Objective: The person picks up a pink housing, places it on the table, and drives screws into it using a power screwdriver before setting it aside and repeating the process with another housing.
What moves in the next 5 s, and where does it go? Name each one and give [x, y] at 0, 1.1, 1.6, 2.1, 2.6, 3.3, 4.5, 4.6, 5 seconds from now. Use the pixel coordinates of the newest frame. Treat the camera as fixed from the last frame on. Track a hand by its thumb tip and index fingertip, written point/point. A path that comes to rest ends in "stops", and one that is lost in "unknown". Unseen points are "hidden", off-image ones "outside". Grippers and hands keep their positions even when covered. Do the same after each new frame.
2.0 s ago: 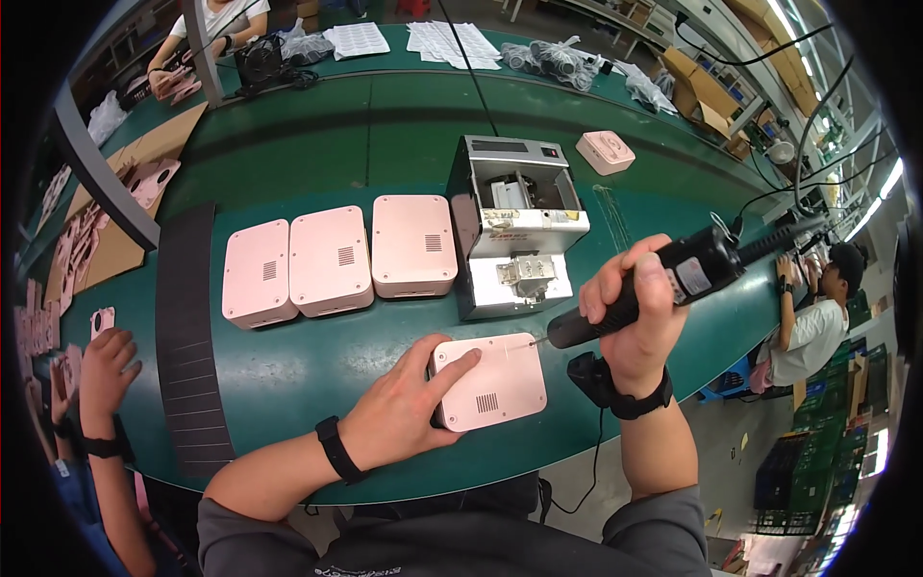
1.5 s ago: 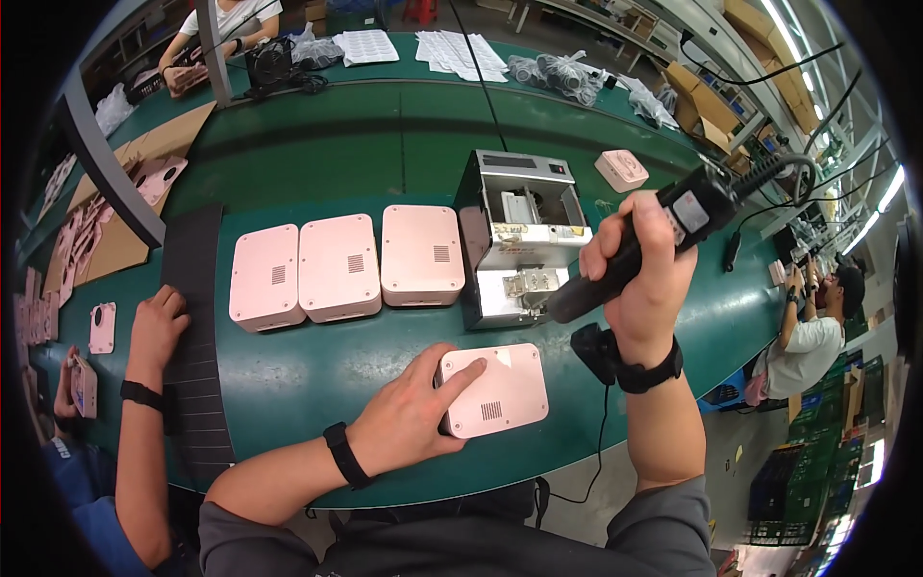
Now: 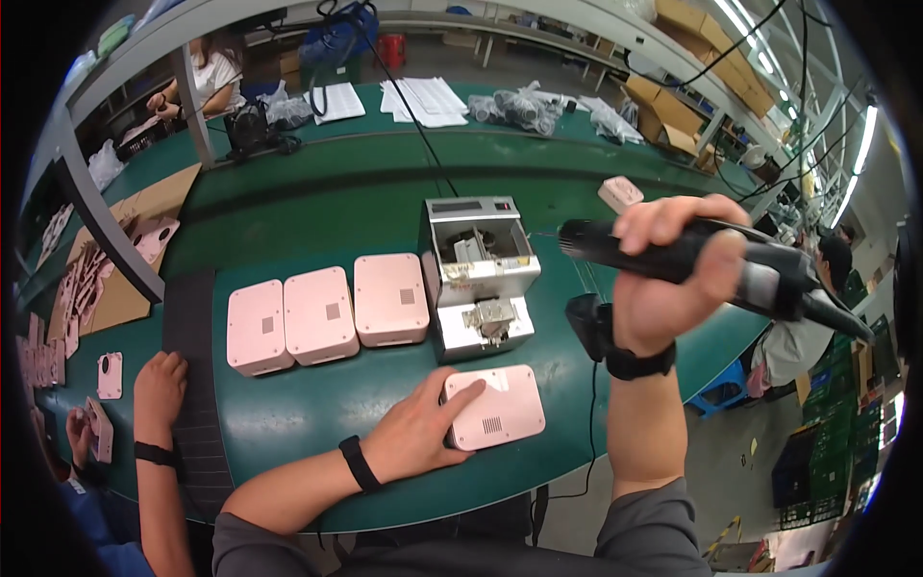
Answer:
black power screwdriver: [692, 260] [586, 296] [586, 314] [607, 275] [558, 322] [515, 339] [625, 379] [623, 381] [615, 369]
pink plastic housing: [493, 407] [490, 410] [492, 410] [492, 409] [492, 409] [487, 412] [474, 397] stops
left hand: [467, 452]/[481, 384] [462, 456]/[477, 386] [462, 457]/[479, 385] [463, 455]/[479, 385] [463, 454]/[486, 389] [461, 453]/[483, 397] [444, 442]/[466, 377] stops
right hand: [741, 248]/[696, 203] [576, 264]/[559, 264] [584, 290]/[566, 291] [617, 235]/[593, 233] [578, 285]/[546, 280] [516, 326]/[505, 308] [651, 358]/[626, 345] [644, 363]/[621, 351] [635, 346]/[612, 336]

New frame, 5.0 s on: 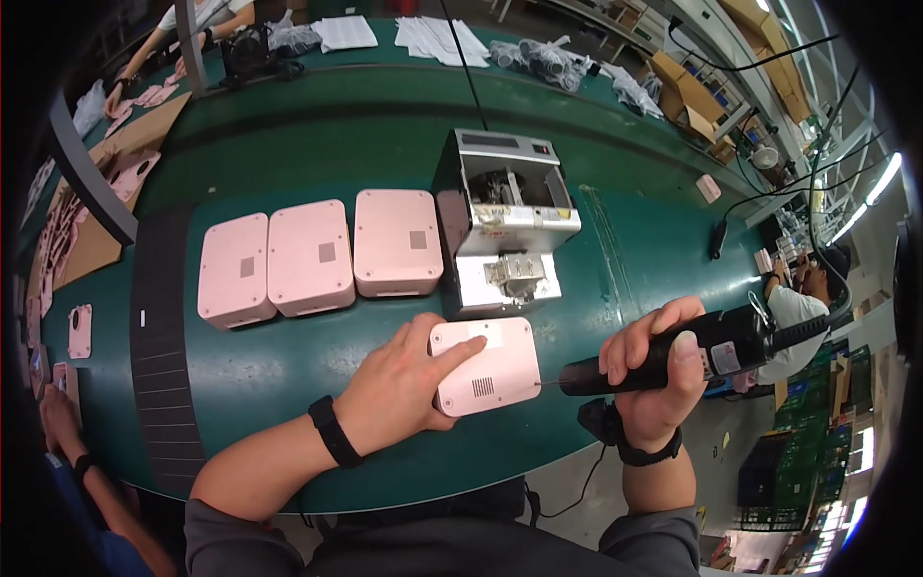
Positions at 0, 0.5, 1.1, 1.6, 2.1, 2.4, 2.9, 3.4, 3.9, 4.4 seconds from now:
black power screwdriver: [672, 356] [659, 236] [640, 399] [654, 369] [646, 262] [633, 432] [558, 443] [652, 401] [673, 361] [668, 390]
pink plastic housing: [485, 365] [476, 367] [466, 364] [472, 365] [462, 370] [459, 370] [444, 372] [460, 371] outside [311, 77]
left hand: [446, 413]/[479, 341] [451, 414]/[482, 344] [448, 409]/[482, 341] [450, 412]/[480, 341] [449, 409]/[481, 338] [454, 412]/[487, 338] [452, 414]/[485, 340] [454, 408]/[486, 336] [380, 473]/[415, 387] [269, 76]/[304, 92]
right hand: [702, 335]/[668, 318] [680, 196]/[646, 194] [693, 407]/[651, 359] [693, 361]/[650, 330] [677, 214]/[638, 216] [724, 475]/[663, 370] [601, 527]/[585, 395] [736, 400]/[678, 341] [691, 332]/[682, 330] [674, 366]/[673, 362]

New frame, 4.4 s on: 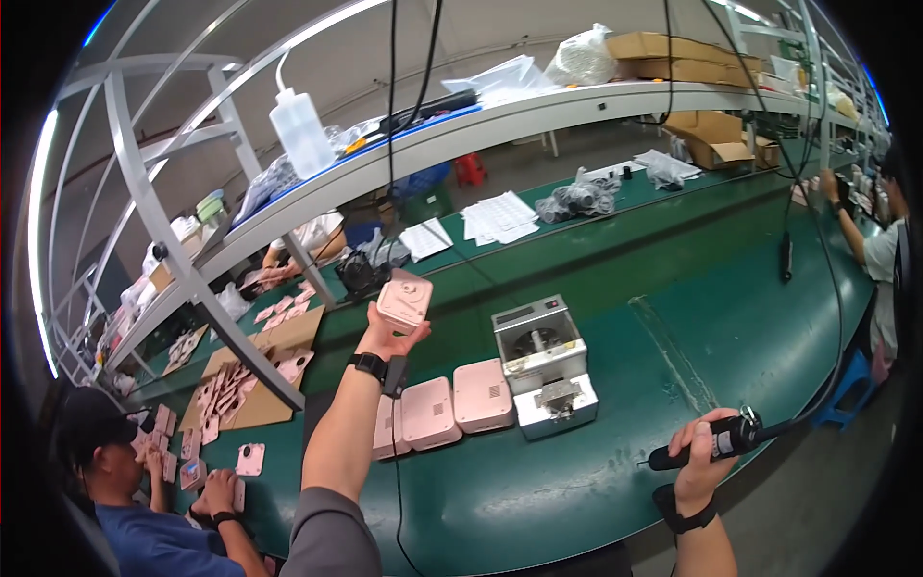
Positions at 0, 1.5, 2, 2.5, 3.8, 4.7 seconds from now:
black power screwdriver: [707, 444] [675, 384] [586, 338] [615, 375] [575, 375] [590, 339]
pink plastic housing: [404, 300] [438, 323] stops
pink plastic housing: [482, 394] [551, 477] [551, 474] hidden [553, 474] [573, 464]
left hand: [379, 301]/[407, 305] [538, 521]/[551, 475] [539, 513]/[545, 458] unknown
right hand: [703, 422]/[707, 418] [669, 350]/[666, 350] [567, 307]/[572, 315] [607, 348]/[603, 350] [567, 348]/[564, 349] [577, 312]/[577, 312]

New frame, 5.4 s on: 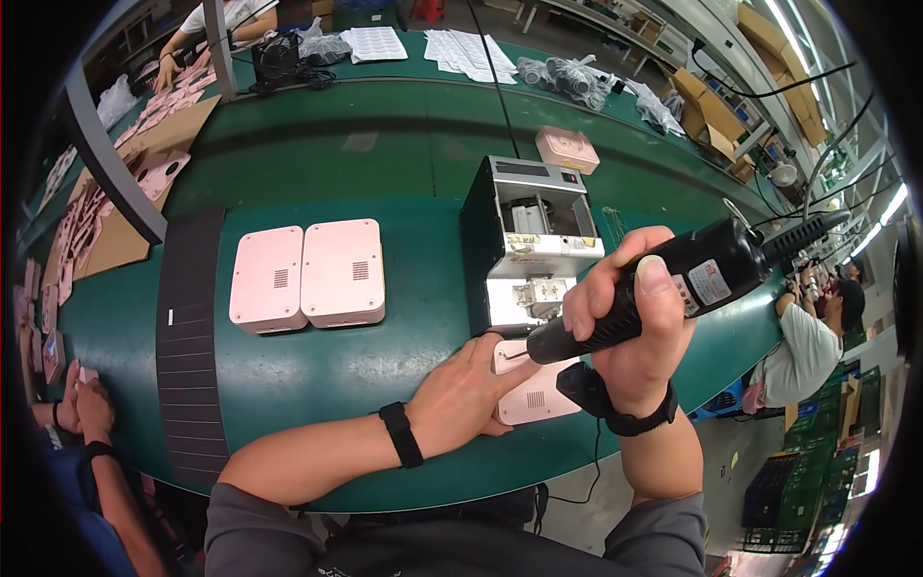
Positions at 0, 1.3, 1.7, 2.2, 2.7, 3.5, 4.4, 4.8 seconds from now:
black power screwdriver: [649, 296] [669, 301] [668, 259] [696, 369] [678, 366] [674, 373] [661, 389] [664, 281]
pink plastic housing: [538, 381] [525, 383] [518, 389] [519, 386] [521, 383] [500, 381] stops
left hand: [502, 424]/[541, 358] [489, 425]/[525, 362] [472, 426]/[503, 358] unknown
right hand: [656, 259]/[622, 250] [677, 270]/[658, 259] [664, 215]/[645, 220] [711, 345]/[687, 331] [691, 343]/[670, 333] [708, 342]/[674, 325] [669, 388]/[646, 351] [687, 248]/[664, 240]

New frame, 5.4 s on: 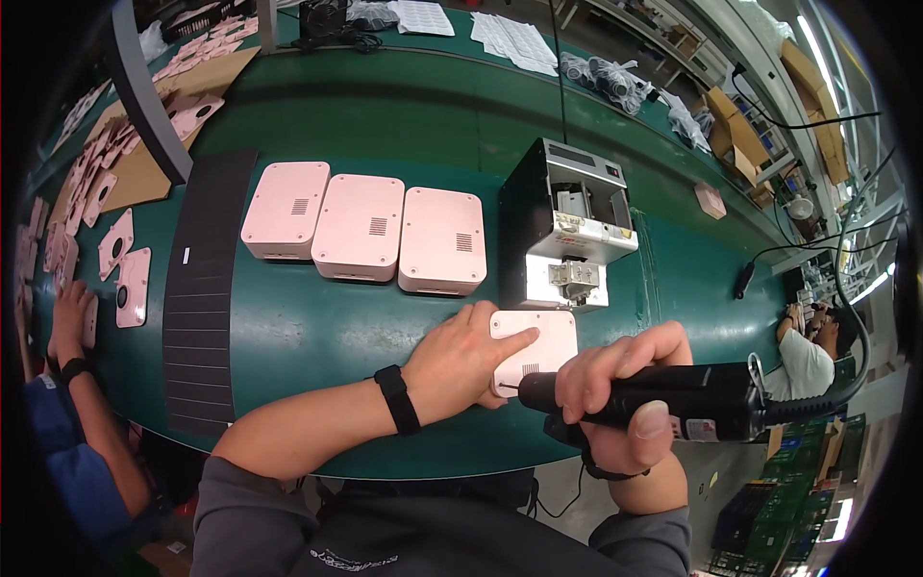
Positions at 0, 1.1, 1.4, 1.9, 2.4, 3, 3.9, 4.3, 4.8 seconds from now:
black power screwdriver: [646, 398] [687, 351] [683, 345] [685, 341] [705, 337] [701, 282] [691, 300] [700, 252] [677, 285]
pink plastic housing: [534, 352] [500, 103] [450, 97] [545, 101] stops
pink plastic housing: [443, 239] [443, 239] [443, 239] [448, 300] [508, 387] [532, 365] [533, 366] [542, 358] [543, 358]
left hand: [493, 393]/[534, 330] [370, 114]/[419, 139] [413, 106]/[401, 131] [463, 372]/[459, 298] [474, 431]/[516, 382] [492, 405]/[533, 341] [487, 408]/[533, 343] [499, 398]/[544, 336] [500, 400]/[544, 336]
right hand: [661, 414]/[639, 355] [695, 326]/[686, 328] [690, 317]/[680, 322] [693, 311]/[684, 315] [703, 308]/[699, 304] [693, 247]/[687, 245] [693, 277]/[682, 276] [702, 219]/[692, 218] [686, 253]/[671, 251]

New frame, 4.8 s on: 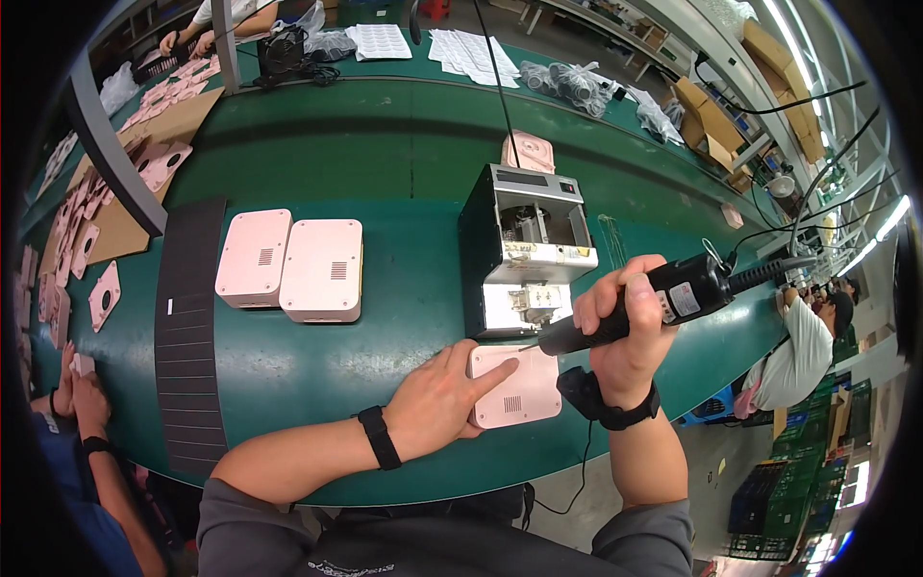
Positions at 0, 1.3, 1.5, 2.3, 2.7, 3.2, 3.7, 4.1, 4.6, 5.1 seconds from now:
black power screwdriver: [637, 307] [633, 318] [613, 317] [683, 313] [672, 303] [671, 329] [650, 321] [672, 287] [636, 296] [614, 296]
pink plastic housing: [515, 384] [524, 378] [524, 379] [445, 417] [494, 436] [497, 389] [497, 393] [512, 386] stops
left hand: [478, 426]/[514, 362] [489, 417]/[525, 356] [488, 416]/[527, 356] [426, 501]/[416, 425] [451, 450]/[509, 403] [465, 433]/[491, 361] [467, 434]/[491, 365] [478, 428]/[503, 358] stops
right hand: [644, 274]/[631, 271] [627, 287]/[613, 275] [592, 295]/[587, 281] [699, 276]/[679, 264] [673, 259]/[657, 257] [678, 294]/[661, 291] [648, 292]/[636, 294] [673, 251]/[655, 251] [631, 265]/[616, 262] [594, 272]/[591, 269]

